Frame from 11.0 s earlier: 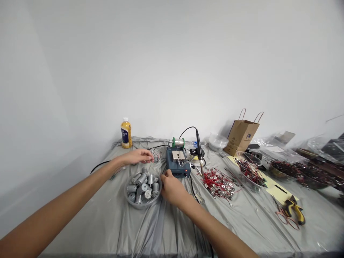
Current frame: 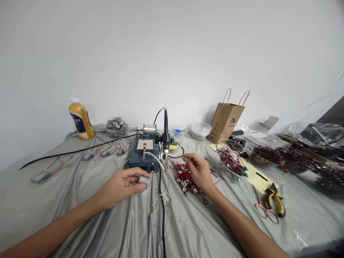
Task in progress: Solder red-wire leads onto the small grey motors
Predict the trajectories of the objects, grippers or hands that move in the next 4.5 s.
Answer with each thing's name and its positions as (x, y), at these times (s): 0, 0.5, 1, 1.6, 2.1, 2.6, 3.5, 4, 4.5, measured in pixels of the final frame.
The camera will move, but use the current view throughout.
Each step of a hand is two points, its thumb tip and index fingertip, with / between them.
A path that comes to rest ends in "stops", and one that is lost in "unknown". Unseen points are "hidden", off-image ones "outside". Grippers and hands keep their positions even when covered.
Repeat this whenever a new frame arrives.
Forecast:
small grey motor: (144, 181) (150, 179) (154, 178) (158, 177) stops
red wire lead with metal tab: (178, 157) (178, 159) (175, 166) (172, 176) stops
left hand: (146, 185)/(149, 178) (151, 183)/(151, 174) (155, 178)/(156, 172) (158, 179)/(155, 171) stops
right hand: (186, 159)/(182, 158) (182, 159)/(182, 160) (179, 166)/(179, 169) (177, 178)/(177, 179) stops

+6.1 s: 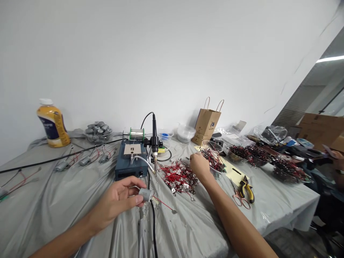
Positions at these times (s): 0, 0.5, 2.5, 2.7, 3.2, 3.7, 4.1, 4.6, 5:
small grey motor: (145, 194) (145, 198) hidden (146, 218) (146, 223) (147, 224) (147, 223) (145, 230) (145, 233)
red wire lead with metal tab: (164, 204) (165, 212) hidden hidden hidden hidden hidden hidden hidden
small circuit board with red and black wires: hidden (193, 148) (189, 154) (187, 154) (183, 155) (182, 155) (180, 156) (180, 154) (181, 163)
right hand: (191, 160)/(191, 162) (193, 145)/(194, 147) (189, 154)/(187, 153) (188, 154)/(186, 154) (183, 156)/(182, 156) (182, 155)/(180, 155) (180, 156)/(179, 156) (179, 156)/(179, 155) (183, 163)/(179, 164)

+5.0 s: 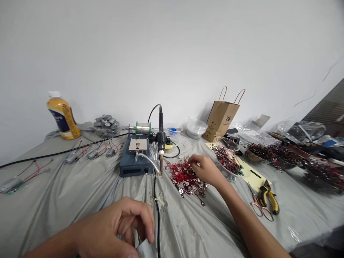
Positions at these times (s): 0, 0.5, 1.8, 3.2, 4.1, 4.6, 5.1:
small grey motor: (145, 250) (147, 252) (145, 250) (154, 183) stops
small circuit board with red and black wires: (190, 163) (183, 164) (194, 157) (176, 184) (170, 187) (168, 189) (167, 189)
left hand: outside/(150, 242) outside/(150, 241) outside/(153, 243) (155, 185)/(153, 177) stops
right hand: (192, 163)/(188, 163) (184, 165)/(179, 164) (192, 155)/(196, 155) (181, 168)/(179, 169) (180, 179)/(178, 179) stops

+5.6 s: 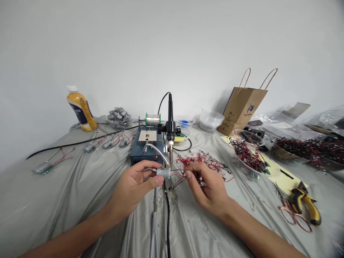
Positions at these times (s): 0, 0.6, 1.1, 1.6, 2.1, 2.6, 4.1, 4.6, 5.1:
small grey motor: (164, 173) (163, 174) (163, 174) (163, 174) (165, 183) (156, 190) (73, 176) stops
red wire lead with metal tab: (178, 175) (178, 176) (177, 176) (177, 177) (181, 186) (170, 193) hidden hidden hidden
small circuit board with red and black wires: (178, 183) (178, 184) (178, 184) (178, 184) (177, 191) (167, 229) (78, 177) stops
left hand: (164, 176)/(161, 167) (164, 175)/(161, 167) (163, 175)/(160, 167) (163, 175)/(160, 168) (163, 185)/(162, 176) (147, 203)/(148, 187) (76, 148)/(78, 150) (126, 116)/(124, 116) (124, 116)/(122, 116)
right hand: (189, 174)/(187, 173) (189, 174)/(187, 173) (188, 174)/(187, 174) (188, 175)/(187, 174) (203, 163)/(198, 164) (165, 248)/(163, 232) (205, 172)/(199, 172) (206, 165)/(202, 166) (198, 165)/(193, 165)

